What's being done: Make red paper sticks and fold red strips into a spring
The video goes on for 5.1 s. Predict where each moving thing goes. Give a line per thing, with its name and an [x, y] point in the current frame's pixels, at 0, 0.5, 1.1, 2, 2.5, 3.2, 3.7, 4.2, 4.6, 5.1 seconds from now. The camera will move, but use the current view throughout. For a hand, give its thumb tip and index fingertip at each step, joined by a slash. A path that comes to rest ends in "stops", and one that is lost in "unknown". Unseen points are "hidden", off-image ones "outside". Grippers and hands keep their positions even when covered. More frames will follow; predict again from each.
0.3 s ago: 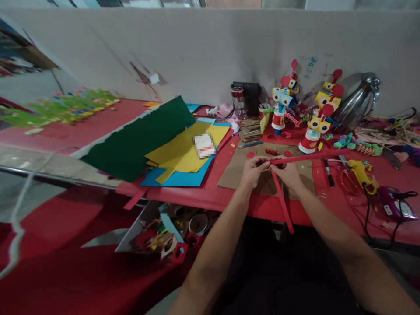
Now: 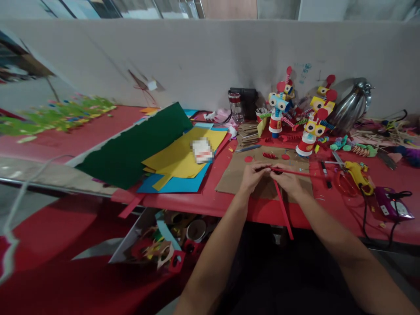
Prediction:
pair of joined red paper strips: [272, 170] [265, 165] [269, 164] [267, 163] [266, 164] [265, 164] [265, 162] [261, 163] [259, 162] [266, 165]
left hand: [272, 170]/[270, 166] [267, 165]/[261, 164] [270, 167]/[265, 165] [269, 164]/[268, 164] [268, 163]/[264, 165] [268, 163]/[265, 166] [268, 162]/[266, 164] [266, 160]/[263, 165] [262, 159]/[259, 164] [268, 164]/[265, 166]
right hand: [269, 172]/[267, 173] [266, 170]/[264, 165] [271, 166]/[269, 166] [269, 166]/[268, 165] [267, 166]/[267, 165] [267, 167]/[267, 167] [268, 165]/[269, 165] [273, 161]/[273, 164] [306, 146]/[302, 147] [268, 166]/[268, 167]

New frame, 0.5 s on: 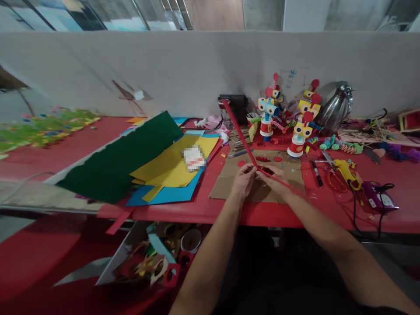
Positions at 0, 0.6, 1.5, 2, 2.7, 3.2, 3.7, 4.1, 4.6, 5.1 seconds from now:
right hand: [258, 173]/[256, 168] [263, 169]/[262, 169] [261, 169]/[260, 168] [260, 169]/[260, 168] [259, 170]/[259, 170] [260, 168]/[261, 168] [264, 164]/[265, 167] [294, 148]/[291, 149] [260, 169]/[260, 170] [261, 167]/[260, 169]

